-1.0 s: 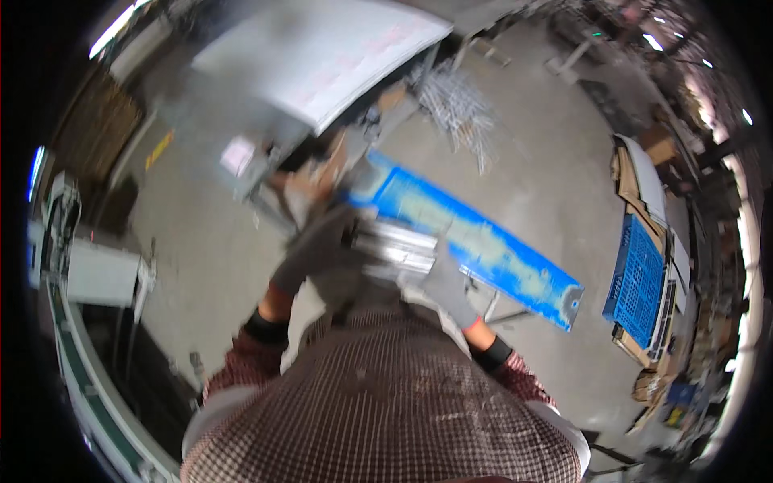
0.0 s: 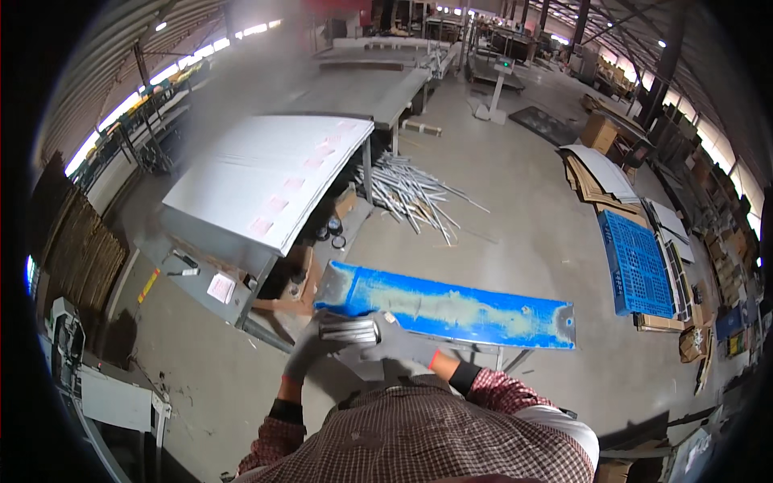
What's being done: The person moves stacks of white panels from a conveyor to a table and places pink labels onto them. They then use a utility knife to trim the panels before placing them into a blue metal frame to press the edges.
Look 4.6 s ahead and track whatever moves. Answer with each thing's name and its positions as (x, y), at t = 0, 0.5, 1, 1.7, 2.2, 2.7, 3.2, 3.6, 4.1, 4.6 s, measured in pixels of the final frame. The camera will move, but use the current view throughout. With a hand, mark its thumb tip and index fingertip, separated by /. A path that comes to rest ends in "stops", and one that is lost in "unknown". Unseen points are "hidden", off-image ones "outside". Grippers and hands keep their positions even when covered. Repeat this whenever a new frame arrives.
long wrapped white panel bundle: (349, 336) (335, 335) (444, 271) (422, 296) (424, 296) (404, 300) (383, 299) (378, 299) (381, 300) (446, 311)
roll of clear tape: hidden hidden hidden (563, 282) (388, 263) (373, 263) (365, 266) (357, 260) (354, 266) (369, 261)
left hand: (352, 341)/(341, 316) (320, 330)/(304, 308) (413, 324)/(424, 309) (335, 273)/(328, 270) (323, 262)/(311, 260) (324, 259)/(315, 256) (313, 259)/(307, 258) (302, 261)/(297, 265) (306, 267)/(301, 264) (297, 281)/(292, 272)
right hand: (365, 349)/(368, 321) (341, 330)/(347, 309) (664, 192)/(663, 175) (553, 283)/(559, 275) (372, 271)/(372, 267) (368, 272)/(373, 263) (361, 277)/(362, 268) (350, 274)/(351, 265) (356, 274)/(355, 269) (350, 274)/(353, 275)

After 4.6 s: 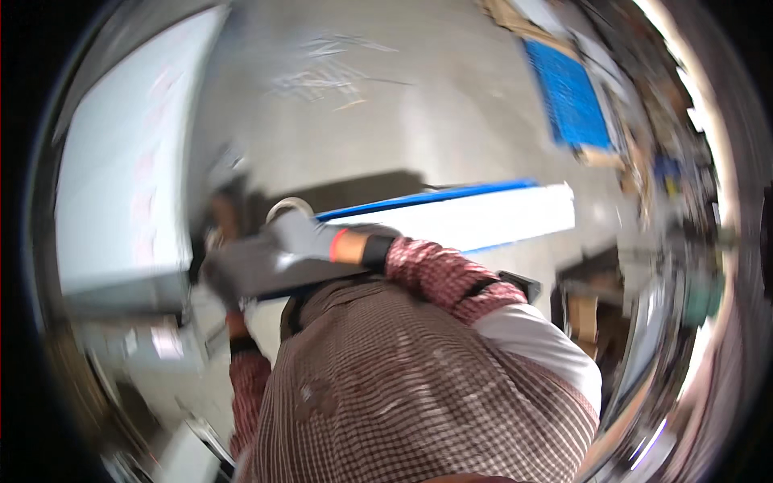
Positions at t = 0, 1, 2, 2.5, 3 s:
long wrapped white panel bundle: (405, 229) (428, 230) (392, 246) (371, 239) (359, 236)
roll of clear tape: (290, 213) (570, 202) (579, 201) (449, 127) (347, 205)
left hand: (221, 264)/(210, 258) (198, 264)/(196, 264) (211, 261)/(211, 263) (316, 239)/(290, 221) (308, 230)/(287, 214)
right hand: (277, 243)/(281, 241) (553, 199)/(560, 190) (568, 199)/(568, 199) (442, 135)/(443, 128) (345, 222)/(347, 208)

